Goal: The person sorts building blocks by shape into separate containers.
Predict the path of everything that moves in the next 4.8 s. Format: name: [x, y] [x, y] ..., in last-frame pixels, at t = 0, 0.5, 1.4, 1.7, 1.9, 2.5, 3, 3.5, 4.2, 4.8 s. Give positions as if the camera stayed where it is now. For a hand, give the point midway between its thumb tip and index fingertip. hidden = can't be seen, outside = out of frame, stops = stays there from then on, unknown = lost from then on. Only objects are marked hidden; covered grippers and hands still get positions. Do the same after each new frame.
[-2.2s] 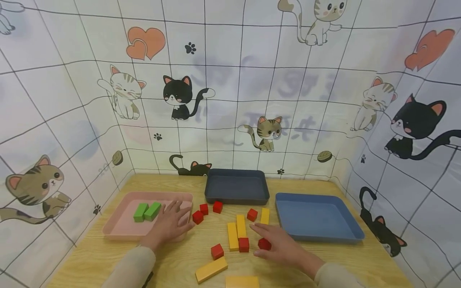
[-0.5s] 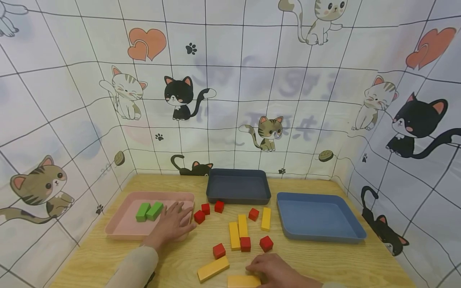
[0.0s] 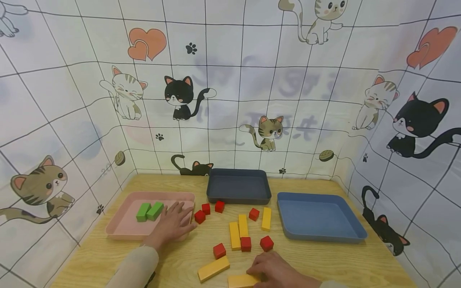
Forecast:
long yellow block: [244, 281] [245, 275] [254, 224] [266, 211] [275, 204] [294, 203] [291, 208] stops
right hand: [252, 282] [252, 276] [261, 229] [273, 215] [283, 208] [299, 206] [296, 212] [295, 209] [292, 204] [272, 203]

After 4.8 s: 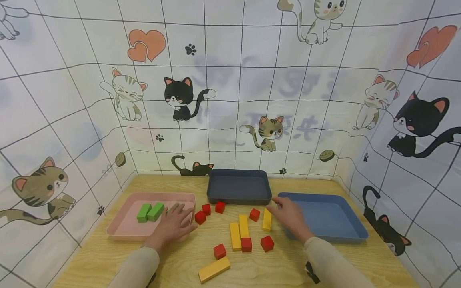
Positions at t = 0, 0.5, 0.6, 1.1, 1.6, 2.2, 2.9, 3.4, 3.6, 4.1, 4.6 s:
right hand: [272, 204] [252, 213] [248, 217] [233, 245] [226, 264] [224, 269] stops

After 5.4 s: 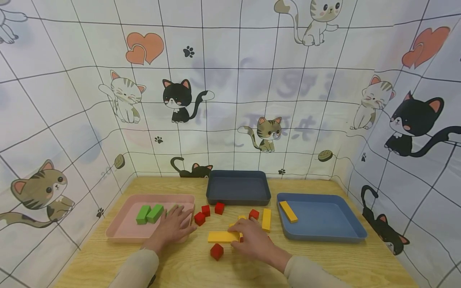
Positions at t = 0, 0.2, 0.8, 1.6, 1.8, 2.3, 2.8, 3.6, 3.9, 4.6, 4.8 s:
long yellow block: [224, 237] [232, 226] [259, 207] [297, 202] [301, 205] [295, 209] stops
right hand: [232, 239] [240, 227] [266, 209] [304, 205] [308, 208] [304, 208] [298, 207] [288, 203] [279, 205] [261, 212] [255, 216]

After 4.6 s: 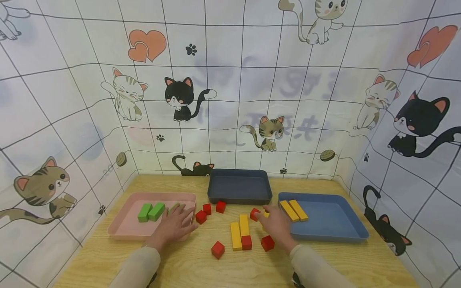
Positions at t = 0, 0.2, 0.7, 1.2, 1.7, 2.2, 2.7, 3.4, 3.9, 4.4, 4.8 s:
long yellow block: [244, 225] [244, 225] [244, 225] [245, 225] [244, 224] [244, 223] [245, 222] [250, 212] [261, 204] [279, 200] [293, 198]
right hand: [262, 211] [257, 215] [249, 224] [247, 227] [251, 231] [252, 232] [252, 225] [255, 214] [267, 207] [286, 202] [298, 200]

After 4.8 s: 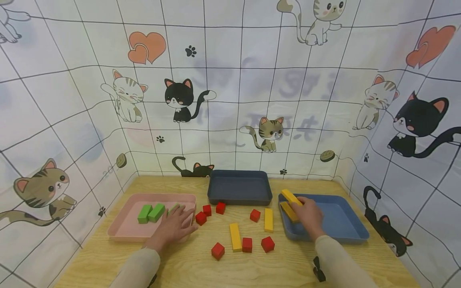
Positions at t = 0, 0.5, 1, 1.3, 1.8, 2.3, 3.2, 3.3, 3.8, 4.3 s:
long yellow block: [292, 199] [307, 201] [309, 206] [308, 206] [306, 209] stops
right hand: [298, 201] [314, 203] [315, 208] [315, 209] [312, 206] [306, 204] [289, 202] [287, 202] [271, 206] [252, 217]

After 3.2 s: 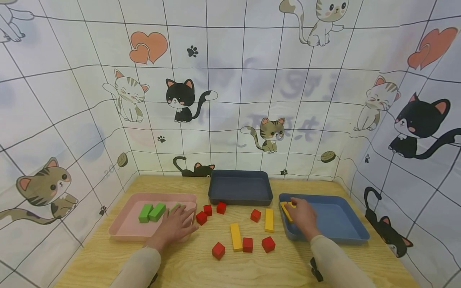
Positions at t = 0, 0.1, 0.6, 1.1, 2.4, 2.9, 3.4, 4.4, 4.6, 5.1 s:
long yellow block: [236, 237] [236, 237] [236, 237] [236, 237] [234, 236] [230, 236] [231, 236] [235, 229] [238, 225] [245, 218]
right hand: [290, 203] [288, 203] [272, 206] [253, 217] [236, 242] [233, 242] [237, 241] [241, 230] [244, 227] [252, 220]

